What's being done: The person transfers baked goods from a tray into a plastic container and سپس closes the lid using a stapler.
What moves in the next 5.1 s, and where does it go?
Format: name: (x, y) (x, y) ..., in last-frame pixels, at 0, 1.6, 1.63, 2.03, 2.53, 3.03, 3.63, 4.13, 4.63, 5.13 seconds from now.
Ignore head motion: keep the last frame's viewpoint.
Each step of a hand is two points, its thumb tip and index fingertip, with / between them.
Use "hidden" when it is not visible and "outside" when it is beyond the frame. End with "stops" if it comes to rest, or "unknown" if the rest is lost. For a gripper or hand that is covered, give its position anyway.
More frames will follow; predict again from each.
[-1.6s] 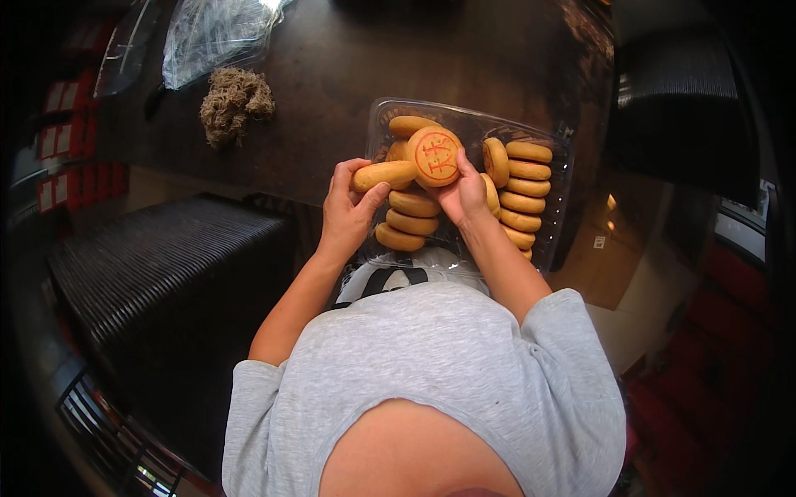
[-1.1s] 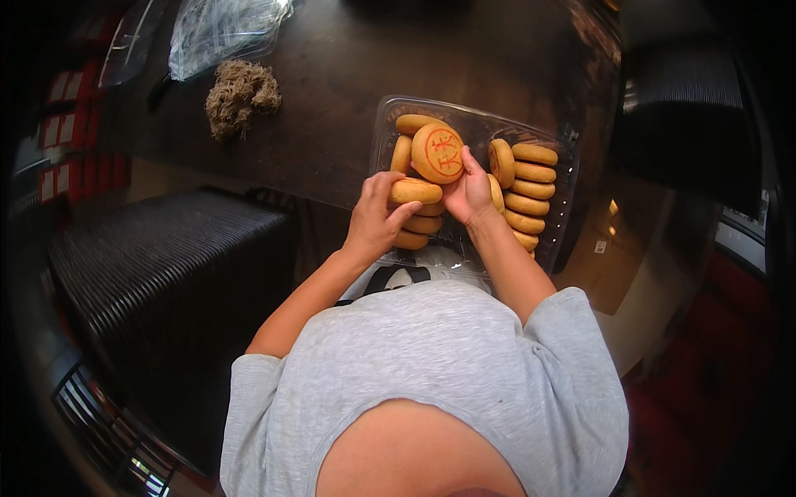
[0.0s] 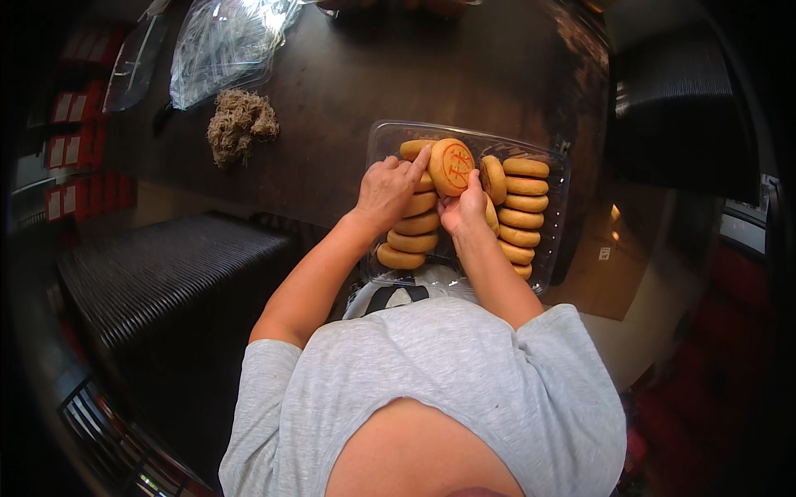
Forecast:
round golden pastry: (418, 203) (402, 207) stops
round golden pastry: (451, 166) (410, 168) stops
round golden pastry: hidden hidden hidden hidden outside outside (335, 493) (318, 425) (454, 250) (447, 243)
round golden pastry: hidden hidden hidden hidden (301, 487) (301, 487) (306, 494) (322, 364) (447, 221) (445, 210)
left hand: (411, 181)/(426, 147) (378, 224)/(360, 198) (378, 223)/(360, 197) (386, 227)/(353, 202) (336, 411)/(324, 410) outside (333, 496)/outside (320, 432)/(301, 429) (450, 260)/(443, 259) (455, 267)/(448, 246)
right hand: (475, 168)/(453, 162) (422, 203)/(437, 197) (420, 203)/(435, 198) (450, 170)/(445, 164) (302, 326)/(293, 316) (298, 481)/(277, 478) (307, 492)/(294, 491) (334, 373)/(327, 351) (467, 220)/(447, 217) (463, 204)/(441, 192)

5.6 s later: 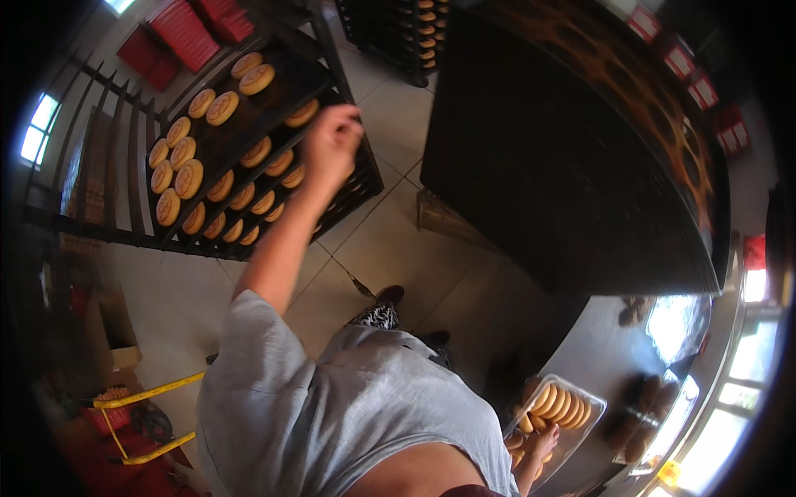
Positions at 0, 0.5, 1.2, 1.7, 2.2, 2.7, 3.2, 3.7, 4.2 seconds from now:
round golden pastry: (256, 78) (265, 77) (270, 71) (261, 87) (585, 433) (557, 431) (566, 434) stops
left hand: (359, 127)/(357, 112) (274, 65)/(263, 65) (273, 69)/(271, 67) (249, 102)/(270, 96) (579, 434)/(598, 424) (552, 429)/(565, 429) (613, 362)/(619, 355) (650, 323)/(650, 302) (659, 313)/(659, 311)
right hand: (539, 431)/(554, 424) (540, 432)/(550, 433) (514, 474)/(519, 475) (530, 438)/(548, 426) (540, 425)/(538, 424) (538, 453)/(547, 453) (498, 475)/(499, 477) (481, 484)/(480, 487) (491, 483)/(487, 487)

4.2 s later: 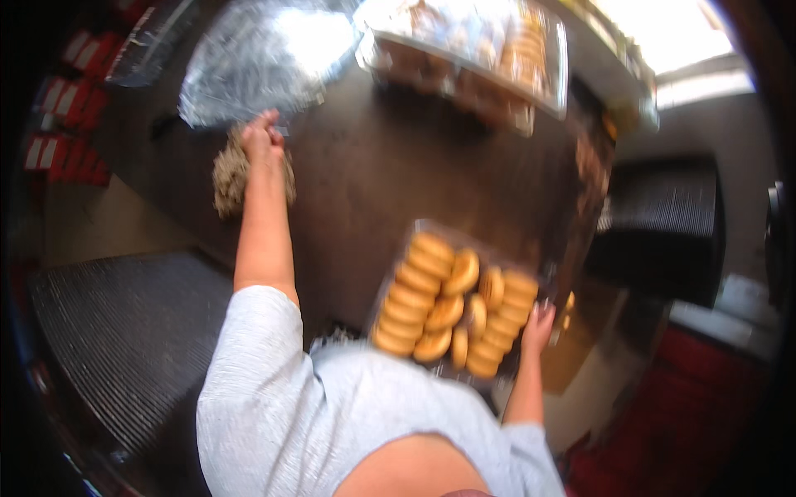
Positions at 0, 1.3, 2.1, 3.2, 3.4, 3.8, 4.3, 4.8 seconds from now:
round golden pastry: (410, 296) (410, 296) (410, 296) (410, 296) (410, 296) (410, 296) (410, 296) (433, 206)
round golden pastry: (427, 262) (427, 262) (427, 262) (427, 262) (427, 262) (427, 262) (427, 262) (442, 150)
round golden pastry: (433, 344) (433, 344) (433, 344) (433, 344) (433, 344) (433, 344) (433, 344) (481, 271)
round golden pastry: (445, 312) (445, 312) (445, 312) (445, 312) (445, 312) (445, 312) (445, 312) (497, 216)
round golden pastry: (463, 272) (463, 272) (463, 272) (463, 272) (463, 272) (463, 272) (463, 272) (507, 153)
clear plastic container: (459, 308) (459, 308) (459, 308) (459, 308) (459, 308) (459, 308) (458, 302) (509, 223)
clear ribbed plastic lid: (267, 75) (458, 298) (458, 294) (453, 300) (447, 295) (448, 293) (454, 287) (506, 192)
left hand: (268, 112)/(267, 113) (352, 323)/(343, 309) (358, 323)/(350, 302) (433, 205)/(429, 194) (517, 249)/(506, 237) (520, 248)/(520, 232) (379, 264)/(370, 269) (383, 145)/(373, 144)
right hand: (535, 306)/(541, 304) (514, 360)/(526, 352) (514, 347)/(526, 338) (547, 273)/(542, 278) (535, 295)/(532, 294) (525, 325)/(522, 324) (520, 317)/(524, 321) (621, 247)/(626, 255)

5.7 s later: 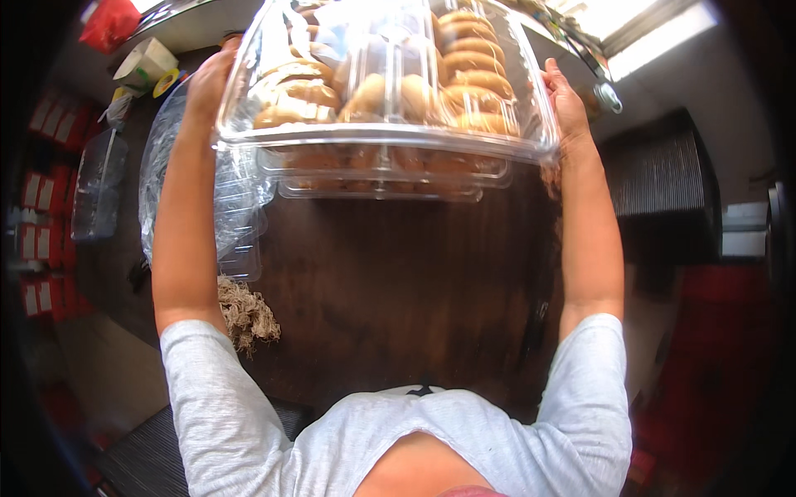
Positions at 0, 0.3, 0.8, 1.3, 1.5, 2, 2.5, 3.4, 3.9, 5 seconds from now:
round golden pastry: hidden hidden hidden (356, 337) (398, 393) (425, 448) stops
round golden pastry: hidden hidden hidden (305, 218) (325, 255) (312, 270) hidden hidden hidden hidden
round golden pastry: (366, 103) (356, 100) (348, 104) (365, 347) (378, 413) (421, 451) stops
round golden pastry: hidden hidden hidden (390, 304) (399, 370) (444, 413) stops
round golden pastry: hidden hidden hidden (428, 237) (436, 317) (485, 373) stops
clear plastic container: (387, 89) (386, 98) (386, 98) (429, 304) (434, 363) (460, 422) stops
clear ribbed plastic lid: (387, 56) (389, 69) (388, 68) (428, 295) (430, 361) (462, 422) stops
lidded clear box of pastries: (384, 163) (384, 163) (383, 167) (390, 241) (391, 260) (394, 293) stops
lidded clear box of pastries: (381, 189) (379, 190) (371, 193) (380, 245) (383, 261) (389, 294) stops
black stapler: (537, 323) (537, 323) (537, 323) (537, 323) (537, 323) (534, 311) (500, 418) (475, 431) (472, 421) (495, 449)
left hand: (238, 51)/(245, 56) (273, 161)/(279, 161) (281, 180)/(282, 186) (285, 298)/(283, 289) (283, 334)/(280, 324) (363, 405)/(360, 394) (430, 425)/(431, 416) (454, 399)/(456, 394) (455, 404)/(458, 399) (483, 442)/(484, 437)
right hand: (548, 63)/(533, 75) (478, 163)/(474, 160) (469, 175)/(466, 181) (474, 347)/(476, 346) (459, 395)/(463, 393) (515, 319)/(540, 303) (486, 427)/(486, 411) (467, 437)/(478, 417) (460, 427)/(468, 418) (481, 449)/(487, 445)

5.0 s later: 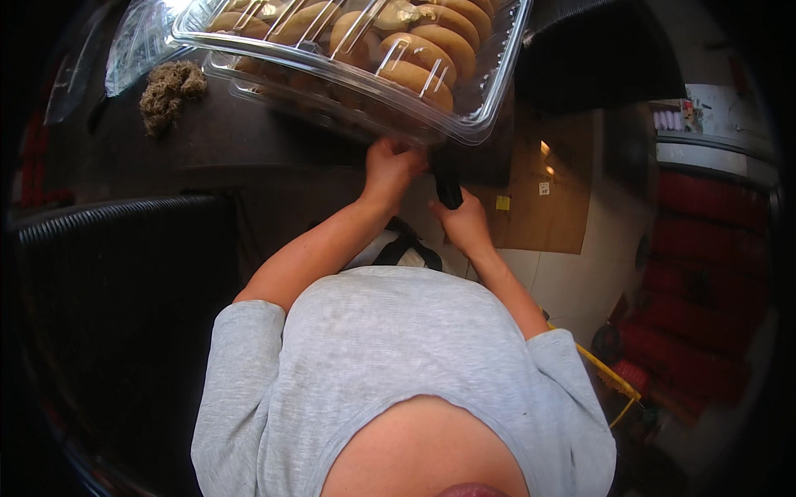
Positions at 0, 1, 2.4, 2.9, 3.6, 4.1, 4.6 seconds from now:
clear ribbed plastic lid: (354, 17) (354, 17) (354, 17) outside outside outside outside
black stapler: (446, 180) (506, 183) (466, 124) hidden hidden hidden (472, 182)
left hand: (422, 153)/(422, 145) (456, 120)/(457, 128) (461, 134)/(468, 120) (403, 105)/(427, 141) (449, 127)/(450, 140) (459, 144)/(456, 147) (462, 140)/(461, 141)
right hand: (431, 202)/(441, 198) (491, 216)/(489, 201) (450, 139)/(472, 127) (480, 93)/(463, 130) (491, 106)/(473, 117) (448, 150)/(470, 124) (467, 193)/(459, 176)

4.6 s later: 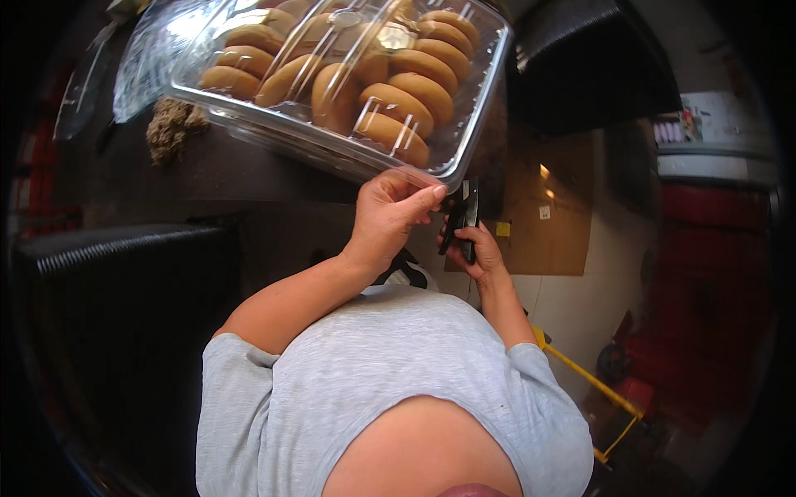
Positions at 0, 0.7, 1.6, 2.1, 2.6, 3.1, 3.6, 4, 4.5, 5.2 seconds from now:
round golden pastry: hidden hidden hidden hidden (251, 42) (259, 35) (324, 5) (338, 13) (344, 4) (379, 77)
round golden pastry: hidden hidden hidden hidden (242, 29) (243, 29) (357, 8) (372, 34) (364, 30) (344, 144)
round golden pastry: (289, 81) (289, 81) (289, 81) (289, 81) (253, 120) (260, 104) (281, 62) (273, 47) (279, 26) (370, 12)
round golden pastry: (308, 37) (308, 37) (308, 37) (308, 37) (275, 71) (271, 70) (322, 49) (312, 61) (304, 51) (302, 72)
round golden pastry: hidden hidden hidden hidden (299, 37) (287, 34) (377, 40) (368, 75) (352, 71) (288, 135)
clear plastic container: (347, 75) (347, 75) (347, 75) (347, 75) (322, 106) (304, 101) (345, 93) (317, 98) (302, 83) (301, 88)
clear ribbed plastic lid: (346, 32) (346, 32) (346, 32) (346, 32) (309, 77) (293, 81) (336, 73) (305, 83) (285, 70) (277, 73)
lidded clear box of pastries: (311, 144) (311, 144) (311, 144) (311, 144) hidden hidden hidden hidden (403, 111) hidden
lidded clear box of pastries: (311, 160) (311, 160) (311, 160) hidden hidden hidden hidden hidden (400, 133) hidden
black stapler: (461, 221) (474, 228) (475, 221) (489, 191) (474, 102) (492, 118) stops
left hand: (442, 189)/(443, 189) (443, 190)/(442, 191) (445, 195)/(446, 193) (278, 160)/(282, 158) (190, 126)/(201, 123) (224, 171)/(233, 171) (227, 81)/(234, 81) (239, 165)/(245, 165) (239, 179)/(245, 178) (268, 180)/(275, 177)
right hand: (458, 230)/(452, 213) (466, 272)/(472, 218) (451, 253)/(458, 243) (480, 200)/(481, 190) (463, 104)/(470, 97) (430, 86)/(428, 97) (447, 144)/(438, 147) (438, 120)/(425, 130) (413, 55)/(422, 64) (463, 151)/(475, 141)

